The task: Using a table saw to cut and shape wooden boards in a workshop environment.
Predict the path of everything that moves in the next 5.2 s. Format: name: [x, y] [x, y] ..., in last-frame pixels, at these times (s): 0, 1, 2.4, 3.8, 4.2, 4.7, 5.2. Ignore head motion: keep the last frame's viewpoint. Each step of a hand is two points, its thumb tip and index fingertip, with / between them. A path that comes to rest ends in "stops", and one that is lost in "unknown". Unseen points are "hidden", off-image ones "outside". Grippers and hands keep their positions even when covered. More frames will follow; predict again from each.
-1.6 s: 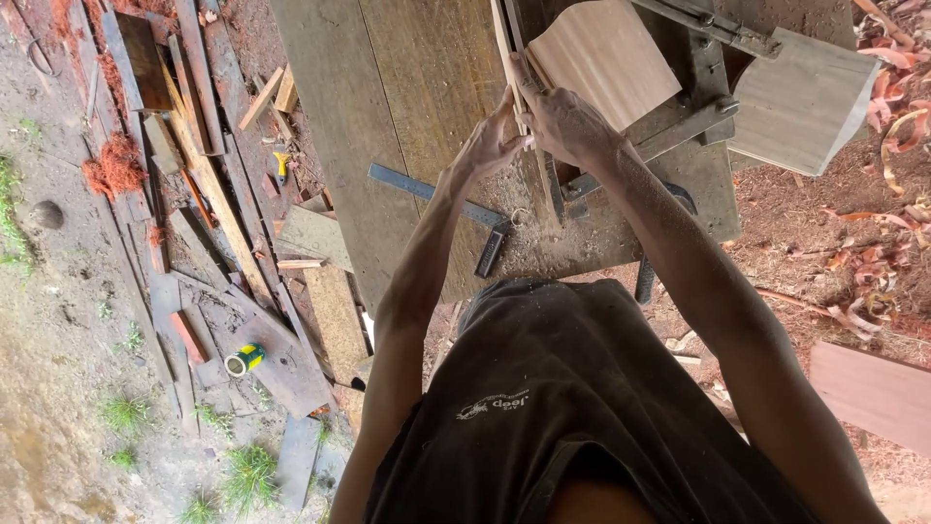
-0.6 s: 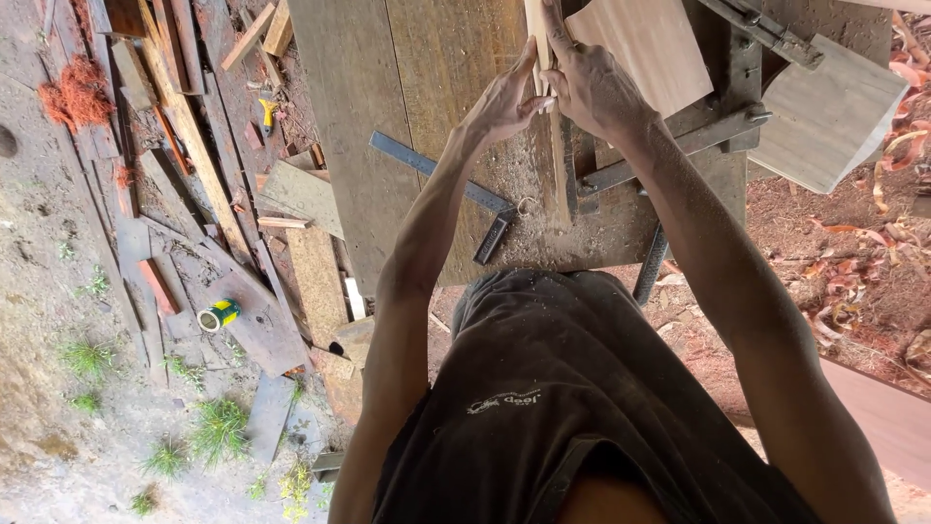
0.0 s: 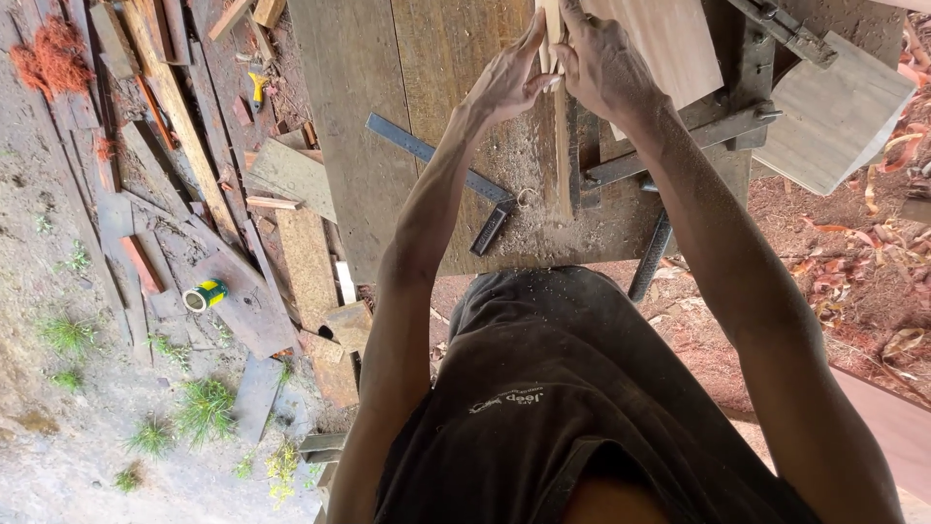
wooden panel with curved edge: [550, 35] [553, 15] [564, 14] [569, 11] [582, 6] [575, 4] [573, 4]
left hand: [559, 75]/[544, 4] [569, 65]/outside [572, 53]/outside [570, 41]/[554, 8] [578, 33]/[577, 5] [577, 25]/[573, 7] [576, 24]/[563, 4]
right hand: [551, 40]/outside [555, 33]/outside [569, 22]/outside [560, 25]/outside [565, 21]/outside [559, 16]/outside [554, 9]/outside

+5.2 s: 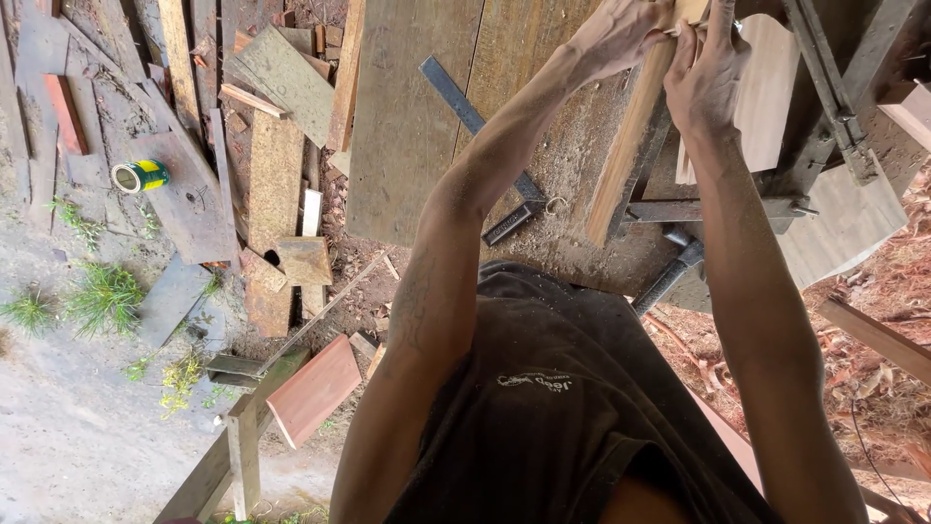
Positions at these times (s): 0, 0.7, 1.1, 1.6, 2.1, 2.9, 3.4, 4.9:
wooden panel with curved edge: [691, 12] [696, 7] outside outside outside [698, 244] [822, 415] [801, 446]
left hand: [675, 33]/[668, 6] [680, 29]/[669, 6] [680, 16]/[664, 10] outside outside [657, 192]/[647, 73] [830, 493]/[834, 444] [791, 402]/[796, 360]
right hand: [685, 11]/outside [689, 11]/outside [687, 1]/outside outside outside [740, 361]/[762, 375] [866, 407]/[839, 394] [867, 522]/[821, 482]

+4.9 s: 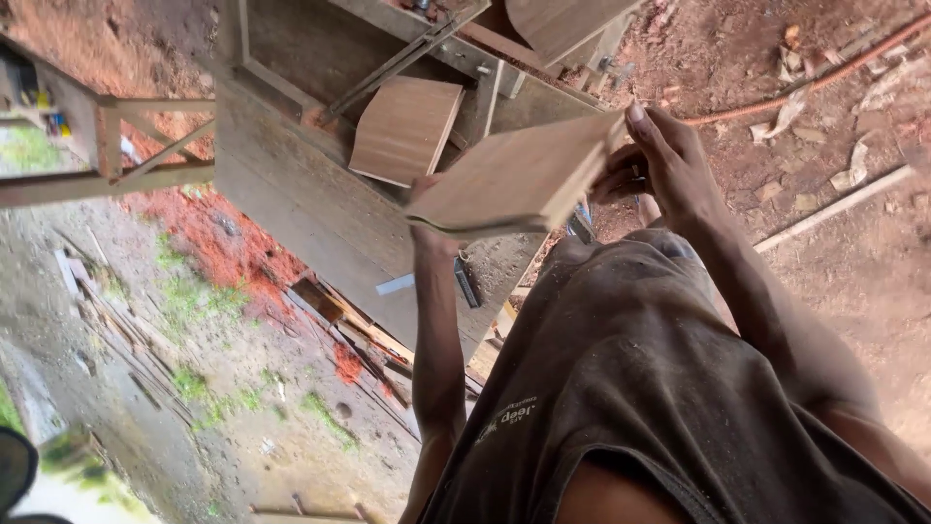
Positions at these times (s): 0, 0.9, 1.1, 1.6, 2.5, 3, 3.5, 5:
wooden panel with curved edge: [516, 175] [399, 133] [396, 127] [379, 142] [379, 142] [379, 142] [381, 150] [408, 127]
wooden panel with curved edge: [567, 23] outside outside outside [365, 220] [359, 205] [367, 200] [351, 187]
left hand: [461, 185]/[466, 153] [373, 177]/[351, 180] [380, 170]/[352, 177] [336, 211]/[314, 199] [372, 290]/[335, 272] [424, 241]/[385, 216] [389, 250]/[375, 217] [414, 226]/[379, 204]
right hand: [630, 110]/[626, 125] outside/[637, 1] outside outside [406, 249]/[401, 236] [357, 259]/[357, 243] [403, 201]/[369, 181] [368, 234]/[367, 212]

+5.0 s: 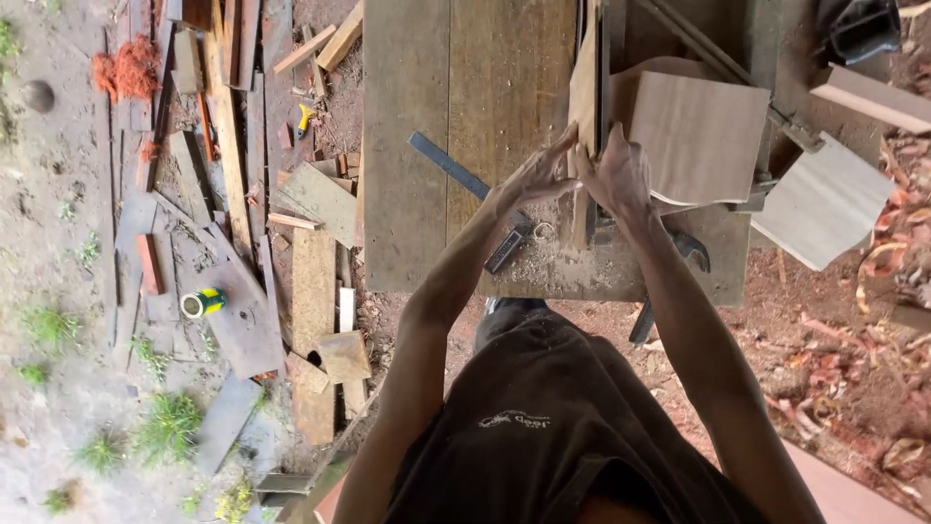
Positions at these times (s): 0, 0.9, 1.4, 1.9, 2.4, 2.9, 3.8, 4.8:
wooden panel with curved edge: [588, 80] [581, 87] [582, 79] [584, 73] [586, 65] [586, 64] [589, 64] [591, 54]
left hand: [579, 186]/[580, 127] [577, 153]/[574, 93] [583, 140]/[576, 84] [586, 138]/[575, 79] [587, 134]/[579, 76] [587, 129]/[581, 77] [588, 130]/[582, 75] [594, 123]/[583, 66]
right hand: [580, 151]/[601, 135] [564, 125]/[582, 96] [571, 105]/[606, 83] [575, 95]/[606, 74] [578, 90]/[607, 72] [578, 89]/[613, 68] [579, 98]/[617, 70] [589, 71]/[608, 60]

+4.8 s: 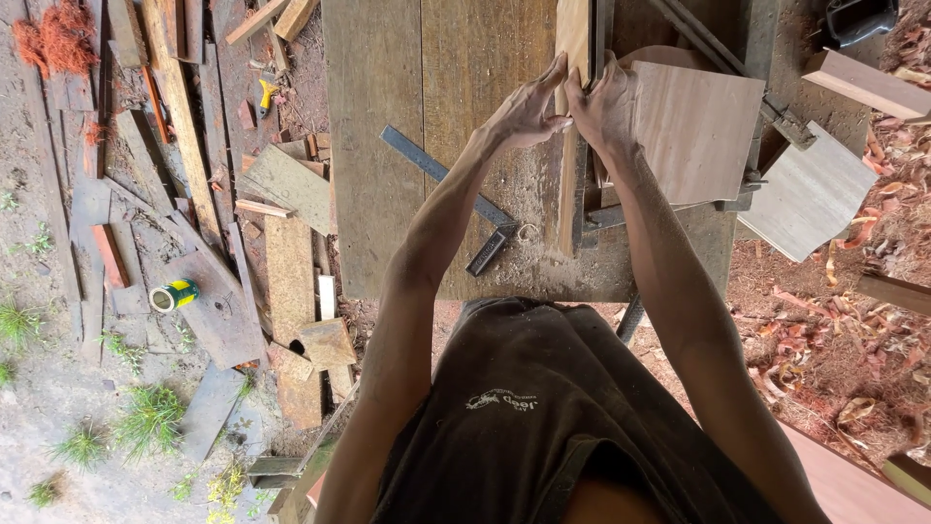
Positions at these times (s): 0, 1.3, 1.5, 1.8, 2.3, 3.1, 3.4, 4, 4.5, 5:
wooden panel with curved edge: [577, 44] [583, 3] outside outside [583, 2] [588, 18] [591, 26] [590, 26] [584, 36] [591, 32]
left hand: [580, 121]/[568, 54] [576, 128]/[576, 58] [574, 126]/[575, 56] [574, 127]/[573, 57] [575, 122]/[570, 51] [585, 118]/[577, 51] [590, 120]/[576, 53] [591, 113]/[584, 64] stops
right hand: [575, 64]/[595, 51] [579, 64]/[593, 61] [582, 60]/[594, 62] [579, 67]/[589, 64] [573, 71]/[584, 70] [576, 77]/[619, 65] [580, 78]/[583, 68] [577, 80]/[598, 64] [577, 64]/[607, 53] [579, 82]/[618, 59]

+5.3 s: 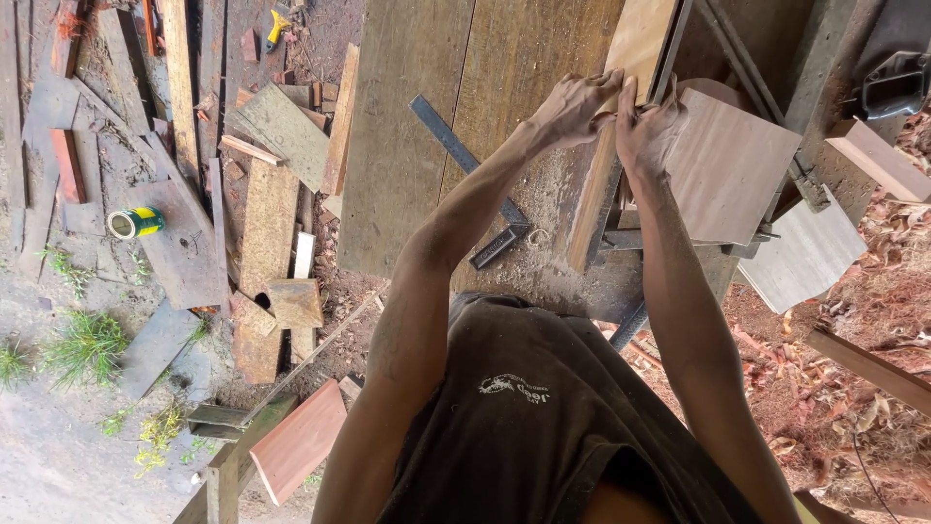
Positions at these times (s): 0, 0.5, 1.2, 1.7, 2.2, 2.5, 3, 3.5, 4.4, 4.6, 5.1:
wooden panel with curved edge: [643, 42] [642, 51] [640, 51] [645, 43] [637, 55] [634, 51] [638, 41] [639, 33] [640, 29] [646, 28] [649, 24]
left hand: [616, 114]/[626, 68] [610, 122]/[622, 76] [605, 119]/[620, 72] [609, 121]/[620, 76] [610, 114]/[615, 79] [612, 110]/[613, 74] [615, 90]/[609, 75] [620, 84]/[610, 71] [627, 84]/[616, 52] [623, 77]/[615, 63] [628, 76]/[617, 58]
right hand: [623, 82]/[671, 71] [625, 92]/[652, 82] [623, 90]/[684, 65] [634, 86]/[678, 47] [632, 82]/[664, 51] [629, 74]/[653, 44] [638, 55]/[674, 19] [639, 50]/[676, 15] [638, 47]/[664, 12] [648, 42]/[678, 5] [653, 39]/[683, 4]

